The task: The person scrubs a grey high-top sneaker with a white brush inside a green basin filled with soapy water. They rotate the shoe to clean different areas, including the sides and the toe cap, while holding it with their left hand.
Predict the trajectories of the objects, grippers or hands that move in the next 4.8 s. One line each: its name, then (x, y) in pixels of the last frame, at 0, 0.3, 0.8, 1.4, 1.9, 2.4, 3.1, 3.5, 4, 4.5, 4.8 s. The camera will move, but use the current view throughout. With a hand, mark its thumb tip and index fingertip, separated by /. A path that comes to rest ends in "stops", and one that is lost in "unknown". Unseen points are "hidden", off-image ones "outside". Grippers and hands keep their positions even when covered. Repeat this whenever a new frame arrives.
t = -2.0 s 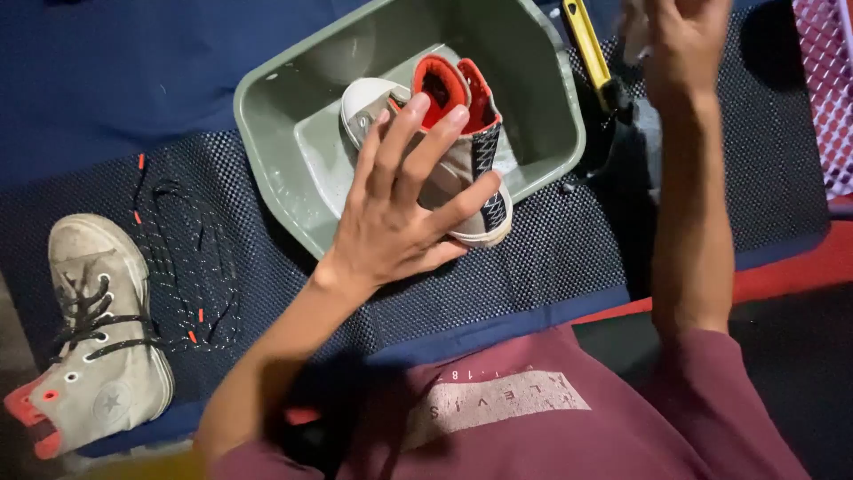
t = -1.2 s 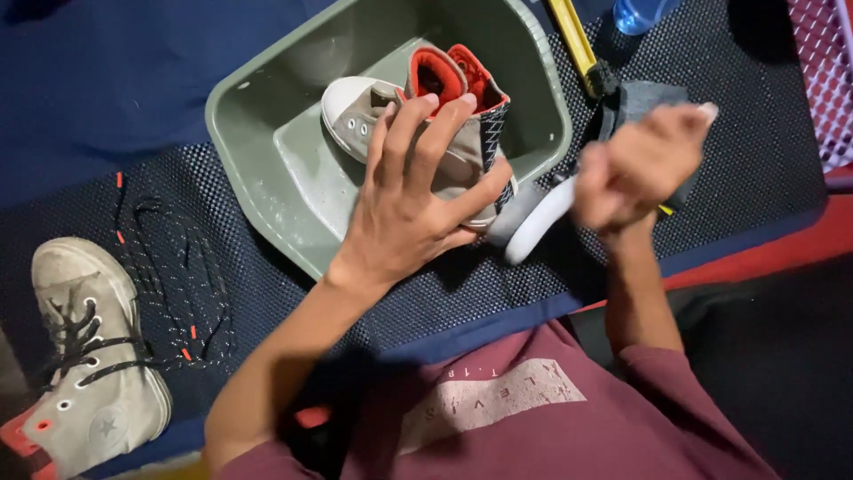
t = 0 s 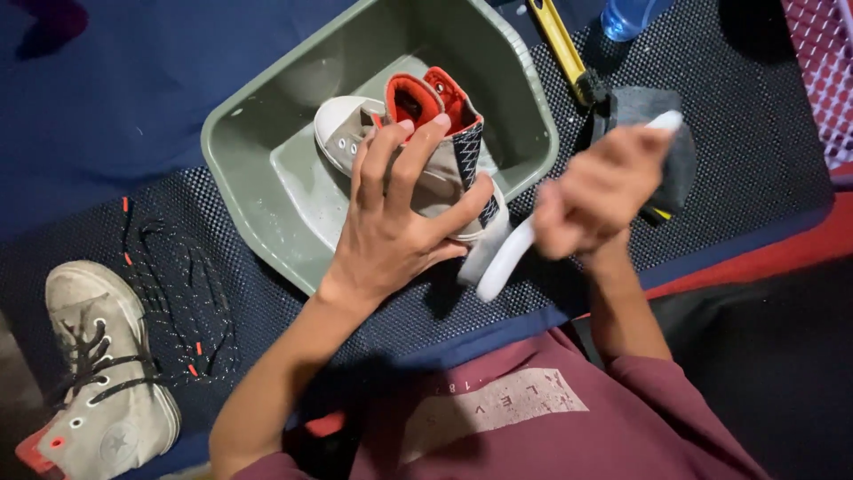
white scrub brush: (566, 207) (556, 212) (599, 177) (598, 188) (566, 203) (568, 217) (602, 174) (571, 199) (561, 201) stops
left hand: (496, 217)/(480, 179) (492, 220)/(477, 179) (497, 219)/(482, 175) (496, 206)/(484, 174) (498, 219)/(487, 174) (482, 196)/(489, 170) (472, 186)/(490, 170) (489, 202)/(490, 169) (494, 211)/(490, 174) (496, 219)/(488, 178) (470, 193)/(484, 185)
right hand: (557, 187)/(574, 212) (541, 193)/(566, 217) (602, 145)/(620, 180) (582, 158)/(599, 180) (543, 186)/(566, 208) (538, 200)/(567, 220) (607, 133)/(626, 175) (553, 187)/(582, 207) (537, 181)/(572, 209) (540, 181)/(571, 205) (538, 173)/(571, 201)

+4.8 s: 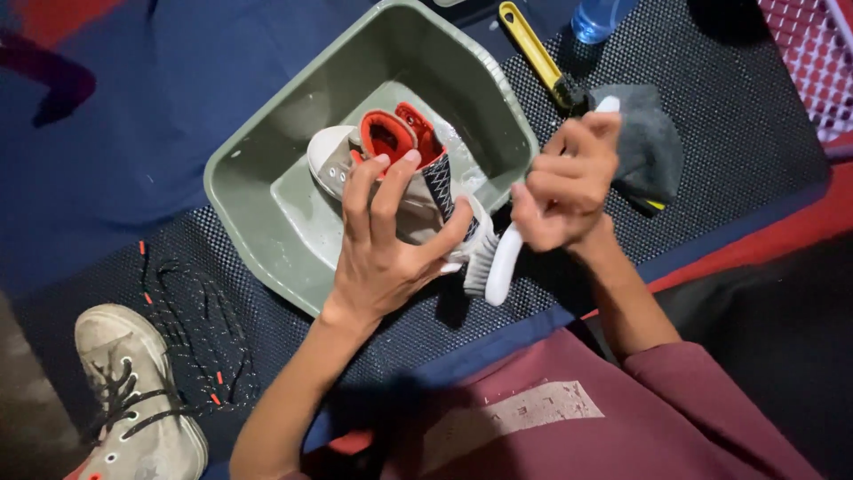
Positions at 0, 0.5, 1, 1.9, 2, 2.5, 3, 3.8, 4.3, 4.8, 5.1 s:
grey high-top sneaker without laces: (397, 184) (391, 188) (391, 194) (392, 196) (389, 197) (385, 197) (394, 184) (395, 173) (401, 166) (405, 158) (403, 152)
white scrub brush: (538, 203) (530, 204) (514, 209) (533, 161) (517, 199) (521, 202) (561, 203) (576, 217) (589, 211) (611, 189) (592, 200)
left hand: (452, 209)/(463, 201) (443, 202)/(458, 208) (444, 219)/(452, 218) (444, 221)/(451, 222) (443, 223)/(451, 223) (439, 221)/(450, 221) (446, 200)/(460, 200) (385, 237)/(466, 196) (420, 190)/(474, 179) (378, 194)/(482, 167) (390, 192)/(480, 167)
right hand: (517, 182)/(553, 206) (507, 187)/(547, 213) (489, 197)/(531, 213) (514, 132)/(548, 157) (500, 181)/(537, 199) (511, 183)/(542, 207) (549, 192)/(573, 224) (560, 196)/(579, 228) (571, 196)/(588, 215) (607, 155)/(619, 192) (598, 170)/(606, 206)

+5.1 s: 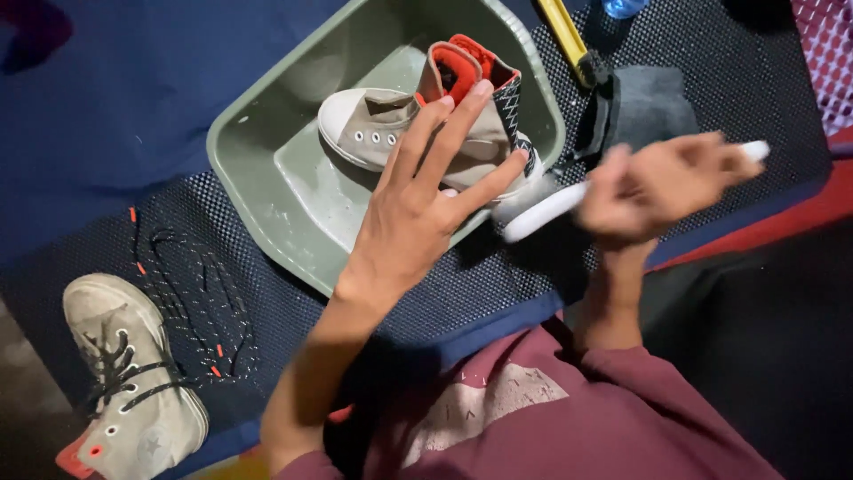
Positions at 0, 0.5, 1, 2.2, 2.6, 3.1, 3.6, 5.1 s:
grey high-top sneaker without laces: (437, 131) (441, 130) (444, 131) (444, 131) (438, 138) (436, 139) (431, 148) (378, 195)
white scrub brush: (620, 189) (645, 180) (637, 180) (648, 144) (601, 176) (620, 165) (618, 146) (507, 198)
left hand: (418, 172)/(520, 153) (422, 170)/(525, 153) (427, 174)/(522, 150) (512, 154)/(515, 146) (521, 169)/(507, 151) (509, 164)/(502, 161) (493, 171)/(496, 170) (370, 226)/(401, 251)
right hand: (629, 159)/(635, 196) (649, 142)/(646, 186) (641, 147)/(644, 179) (647, 105)/(652, 148) (581, 152)/(600, 182) (622, 131)/(635, 168) (607, 104)/(627, 149) (471, 202)/(520, 218)

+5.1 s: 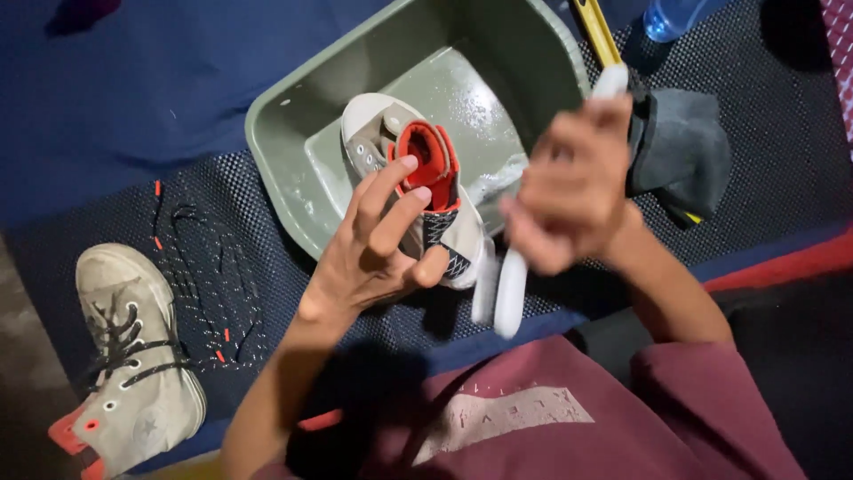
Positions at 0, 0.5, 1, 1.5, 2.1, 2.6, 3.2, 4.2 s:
grey high-top sneaker without laces: (413, 187) (408, 192) (404, 195) (400, 196) (422, 182) (453, 155) (486, 146) (489, 148)
white scrub brush: (544, 203) (519, 214) (503, 212) (520, 204) (551, 203) (602, 212) (665, 166) (649, 209)
left hand: (399, 218)/(432, 245) (390, 224)/(417, 254) (386, 226)/(408, 261) (343, 216)/(389, 263) (471, 241)/(428, 225) (499, 188)/(495, 196) (536, 193)/(530, 198) (536, 183)/(536, 193)
right hand: (508, 203)/(553, 225) (485, 216)/(516, 227) (462, 202)/(512, 220) (493, 190)/(523, 210) (503, 262)/(547, 210) (562, 218)/(589, 224) (637, 169)/(650, 195) (618, 199)/(627, 222)

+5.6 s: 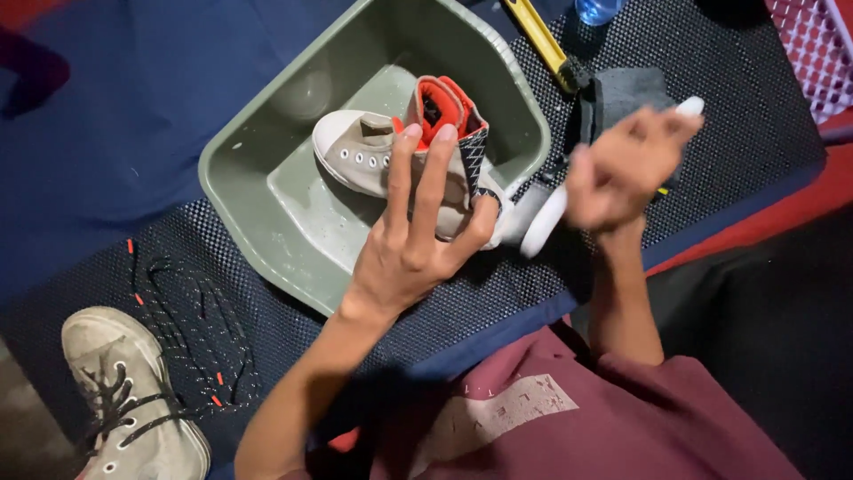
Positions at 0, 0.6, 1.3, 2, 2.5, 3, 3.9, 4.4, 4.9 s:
grey high-top sneaker without laces: (413, 160) (412, 161) (419, 159) (424, 150) (432, 131) stops
white scrub brush: (597, 179) (597, 146) (596, 181) (617, 172) (621, 152) (654, 150) (635, 166) (634, 156) (610, 162)
left hand: (472, 189)/(475, 200) (473, 188)/(477, 201) (474, 185)/(488, 182) (391, 182)/(493, 145) (402, 171)/(513, 131) (411, 164)/(515, 131) (402, 165)/(518, 124) (405, 163)/(514, 129) (415, 163)/(508, 135)
right hand: (576, 170)/(583, 168) (564, 141)/(587, 168) (553, 169)/(579, 193) (588, 148)/(611, 177) (594, 125)/(617, 157) (615, 130)/(624, 157) (600, 147)/(608, 178) (604, 132)/(615, 171) (583, 143)/(593, 164)

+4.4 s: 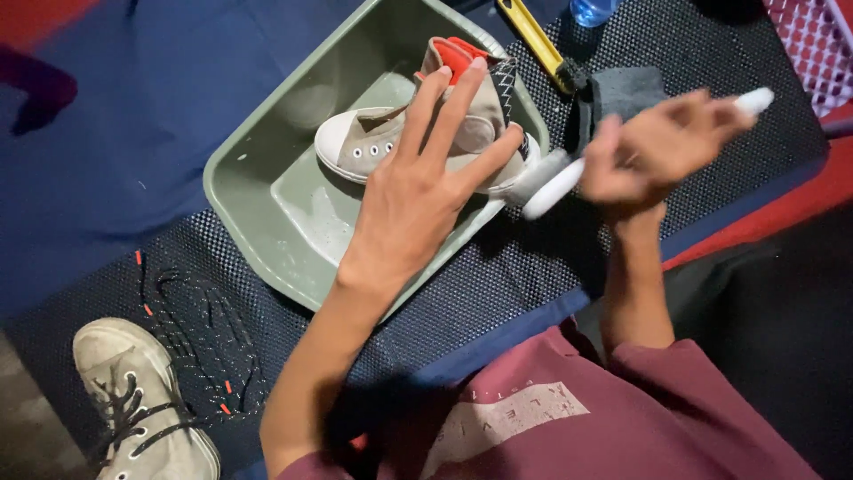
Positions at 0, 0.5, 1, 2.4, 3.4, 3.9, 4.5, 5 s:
grey high-top sneaker without laces: (431, 133) (432, 134) (436, 140) (414, 171) (372, 220) (360, 232) (354, 240) (338, 245)
white scrub brush: (633, 155) (610, 161) (594, 166) (568, 158) (491, 227) (467, 242) (443, 207) (435, 239)
left hand: (405, 167)/(512, 130) (416, 167)/(506, 136) (426, 173)/(501, 148) (439, 200)/(469, 205) (405, 273)/(401, 271) (385, 326)/(372, 303) (403, 317)/(335, 321) (383, 331)/(334, 323)
right hand: (603, 131)/(615, 169) (582, 143)/(593, 164) (562, 150)/(587, 174) (534, 170)/(569, 193) (450, 226)/(492, 240) (430, 235)/(471, 253) (405, 213)/(440, 236) (387, 231)/(436, 247)

